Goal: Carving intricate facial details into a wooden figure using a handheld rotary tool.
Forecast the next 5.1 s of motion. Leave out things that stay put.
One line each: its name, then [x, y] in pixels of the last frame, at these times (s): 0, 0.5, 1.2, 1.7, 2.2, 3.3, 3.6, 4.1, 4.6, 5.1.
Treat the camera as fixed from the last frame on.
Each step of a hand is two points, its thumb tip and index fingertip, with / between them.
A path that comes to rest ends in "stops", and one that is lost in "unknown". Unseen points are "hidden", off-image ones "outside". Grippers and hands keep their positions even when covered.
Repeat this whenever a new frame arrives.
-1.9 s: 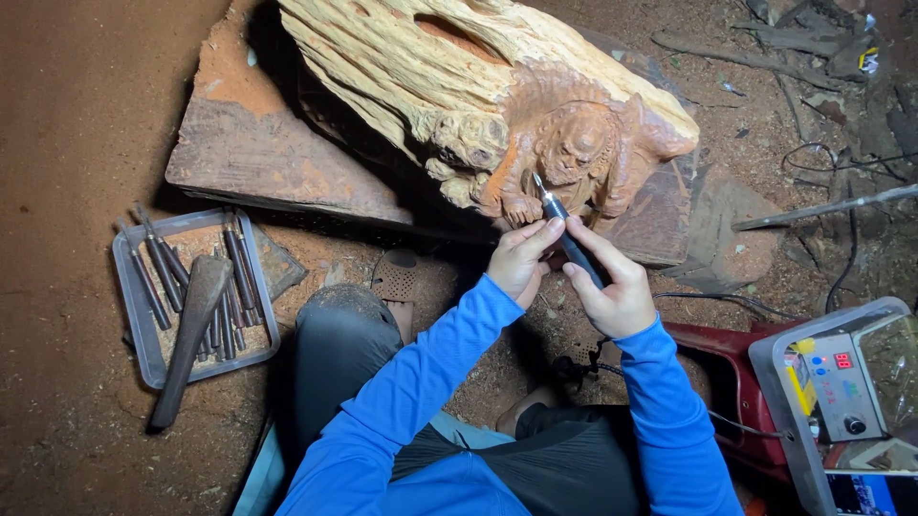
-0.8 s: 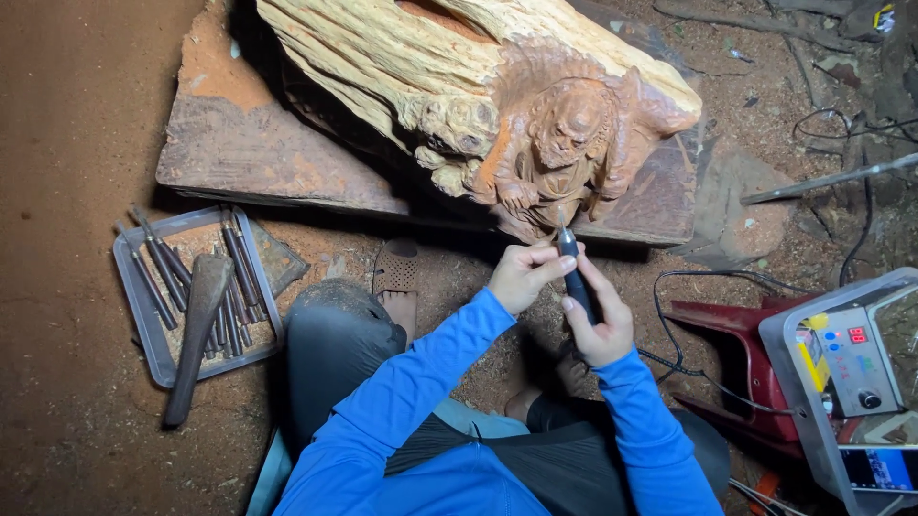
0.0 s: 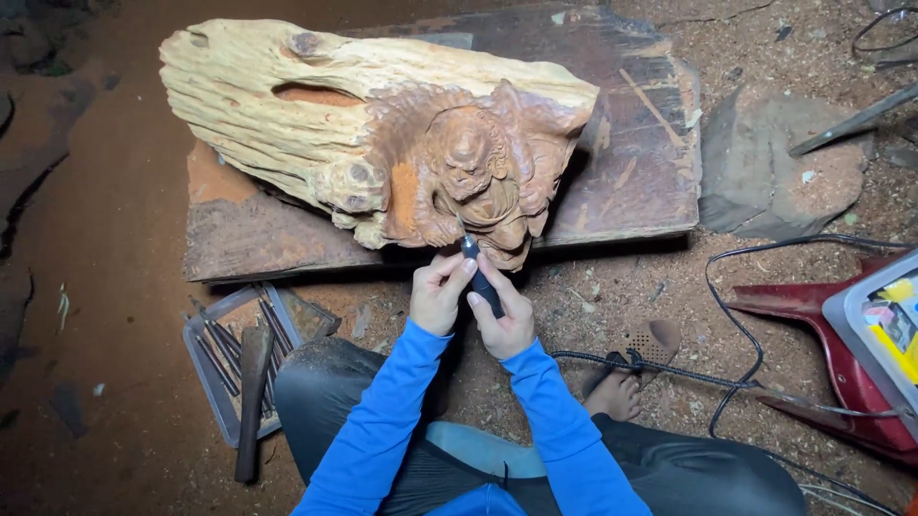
dark handheld rotary tool: [482, 282] [494, 284] [487, 336] [505, 341] [509, 338] [527, 341] [545, 333] [544, 317] [589, 360] [629, 364]
left hand: [469, 268]/[475, 253] [484, 266]/[487, 253] [482, 302]/[502, 304] [509, 311]/[525, 315] [514, 310]/[530, 314] [521, 321]/[541, 322] [540, 311]/[554, 313] [530, 271]/[555, 255] [544, 318]/[573, 299] [536, 341]/[557, 304]
right hand: [475, 293]/[482, 254] [484, 296]/[496, 261] outside outside outside [532, 387]/[545, 355] [537, 358]/[570, 306] [559, 334]/[556, 268] [579, 376]/[611, 315] [604, 346]/[631, 317]

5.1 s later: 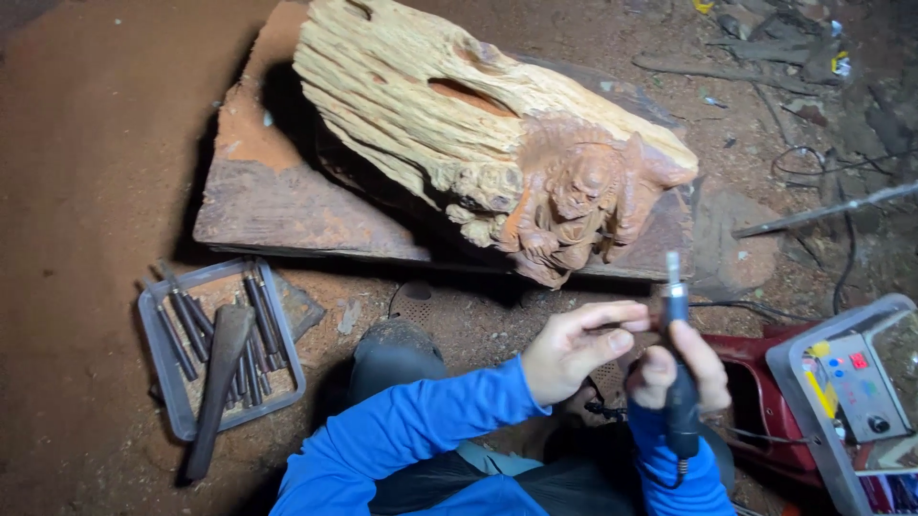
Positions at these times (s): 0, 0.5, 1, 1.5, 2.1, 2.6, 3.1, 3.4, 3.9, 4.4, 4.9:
dark handheld rotary tool: [680, 370] [748, 161] [749, 94] [727, 70] [732, 69] [786, 101] [738, 249] [628, 298] [607, 310] [603, 301] [600, 298]
log with carved wooden figure: [495, 139] [479, 130] [494, 136] [481, 88] [480, 57] [512, 83] [521, 153] stops
flat grey support block: hidden hidden [472, 67] [472, 67] [478, 50] [513, 23] hidden hidden hidden hidden hidden
left hand: [623, 342]/[640, 314] [250, 48]/[281, 38] [293, 157]/[299, 151] outside [433, 55]/[443, 48] outside [403, 307]/[403, 279] [603, 234]/[609, 225] [601, 244]/[613, 246] [593, 242]/[605, 239] [592, 241]/[604, 238]
right hand: [658, 354]/[685, 332] [745, 131]/[757, 110] [747, 62]/[754, 43] [728, 42]/[733, 25] [737, 39]/[743, 29] [775, 70]/[788, 49] [738, 222]/[767, 190] [618, 264]/[651, 237] [599, 277]/[616, 248] [595, 268]/[611, 243] [586, 264]/[602, 238]

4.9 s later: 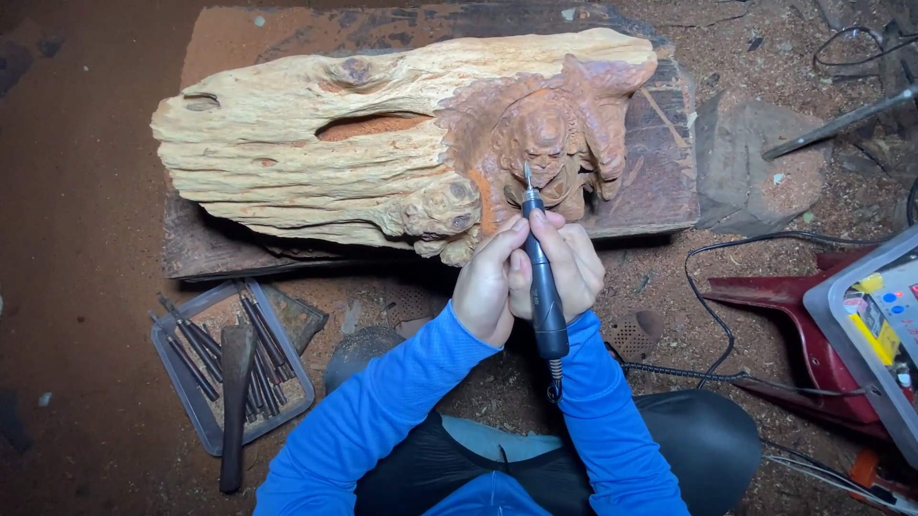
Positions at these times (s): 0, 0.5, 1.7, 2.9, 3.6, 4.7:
left hand: [526, 217]/[547, 207] [533, 219]/[555, 207] [538, 217]/[557, 201] [540, 212]/[564, 202] [543, 210]/[562, 220] [545, 214]/[563, 217]
right hand: [513, 248]/[528, 214] [519, 248]/[537, 215] [524, 243]/[539, 212] [526, 233]/[539, 205] stops

